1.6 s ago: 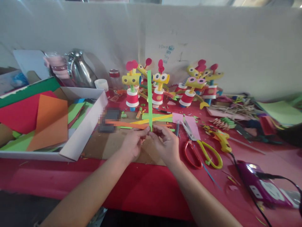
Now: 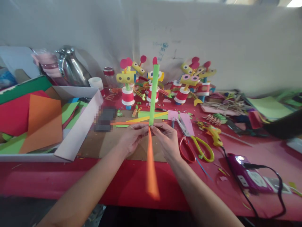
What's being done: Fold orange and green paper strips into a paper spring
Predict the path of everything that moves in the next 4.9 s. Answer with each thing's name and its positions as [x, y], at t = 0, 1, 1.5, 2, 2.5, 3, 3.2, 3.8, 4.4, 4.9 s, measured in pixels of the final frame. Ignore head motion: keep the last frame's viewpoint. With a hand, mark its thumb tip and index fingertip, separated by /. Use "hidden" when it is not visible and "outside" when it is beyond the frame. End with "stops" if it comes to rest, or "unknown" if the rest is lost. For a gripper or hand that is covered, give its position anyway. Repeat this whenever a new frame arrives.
orange and green folded paper strips: [151, 124] [149, 123] [150, 125] [148, 126] [146, 129] [142, 126] [139, 123] [145, 125] [150, 125] [151, 123]
left hand: [150, 128]/[150, 127] [151, 126]/[151, 125] [151, 127]/[149, 126] [149, 127]/[147, 126] [153, 130]/[151, 127] [145, 128]/[144, 127] [141, 123]/[139, 124] [146, 126]/[142, 125] [149, 126]/[148, 126] [149, 126]/[149, 126]
right hand: [152, 127]/[152, 125] [152, 126]/[150, 124] [154, 123]/[151, 125] [150, 127]/[148, 127] [149, 127]/[149, 130] [182, 112]/[183, 114] unknown

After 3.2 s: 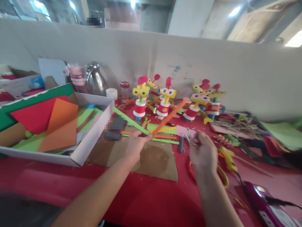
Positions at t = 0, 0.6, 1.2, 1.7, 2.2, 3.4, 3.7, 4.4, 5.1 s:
orange and green folded paper strips: [151, 136] [158, 138] [163, 139] [164, 137] [165, 137] [163, 139] [165, 137] [166, 137] [154, 149]
left hand: [153, 135]/[151, 136] [159, 139]/[155, 138] [163, 139]/[161, 139] [163, 140]/[162, 140] [163, 139]/[163, 138] [162, 139]/[162, 139] [164, 139]/[162, 142] [165, 151]/[161, 150] [152, 128]/[149, 125]

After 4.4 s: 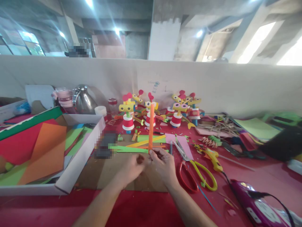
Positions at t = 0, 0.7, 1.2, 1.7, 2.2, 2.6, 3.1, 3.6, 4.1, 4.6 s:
orange and green folded paper strips: [150, 149] [141, 162] [142, 161] [144, 161] [153, 148] [150, 148] [149, 149] stops
left hand: [150, 162]/[147, 162] [137, 142]/[134, 139] [134, 135]/[133, 133] [130, 128]/[128, 126] [130, 157]/[127, 155] [148, 150]/[150, 152] [146, 152]/[146, 150] [147, 153]/[146, 153] [147, 152]/[146, 152] [148, 151]/[147, 149]
right hand: [150, 151]/[149, 152] [141, 162]/[141, 163] [142, 161]/[143, 163] [145, 163]/[147, 166] [153, 149]/[154, 150] [150, 149]/[149, 150] [149, 150]/[148, 151] [148, 152]/[147, 153] [147, 154]/[145, 151] [149, 151]/[146, 150]

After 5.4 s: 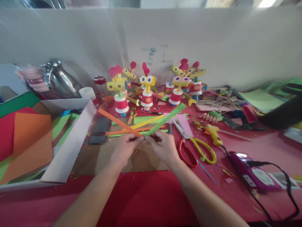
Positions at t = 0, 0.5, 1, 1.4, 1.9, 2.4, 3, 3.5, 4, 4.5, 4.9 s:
right hand: [147, 136]/[146, 139] [144, 139]/[142, 135] [145, 137]/[144, 134] [148, 132]/[147, 136] [148, 135]/[146, 129] [143, 138]/[143, 140] [143, 137]/[140, 135] [146, 135]/[144, 134] [146, 135]/[144, 137] [147, 134]/[144, 134] [146, 134]/[144, 133]

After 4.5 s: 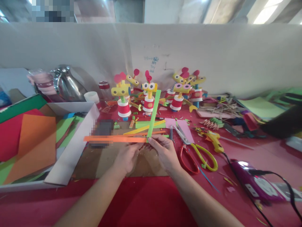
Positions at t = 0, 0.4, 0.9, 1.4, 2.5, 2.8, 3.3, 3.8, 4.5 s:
right hand: [149, 139]/[146, 138] [148, 139]/[146, 138] [148, 141]/[147, 138] [150, 138]/[148, 138] [148, 139]/[147, 138] [147, 141]/[145, 138] [145, 144]/[142, 136] [148, 141]/[145, 138] [150, 139]/[148, 142]

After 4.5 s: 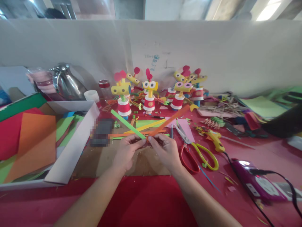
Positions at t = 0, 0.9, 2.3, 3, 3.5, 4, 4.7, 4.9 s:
orange and green folded paper strips: [146, 138] [148, 138] [145, 138] [147, 146] [146, 145] [144, 140] [144, 139] [146, 137]
left hand: [148, 140]/[146, 138] [147, 139]/[145, 138] [147, 139]/[145, 137] [150, 144]/[149, 146] [150, 144]/[148, 146] [146, 139]/[143, 135] stops
right hand: [150, 138]/[148, 142] [149, 141]/[148, 145] [146, 142]/[145, 141] [161, 128]/[159, 133] [157, 131]/[159, 136] [144, 144]/[143, 136] [145, 142]/[142, 139] [146, 141]/[143, 138]

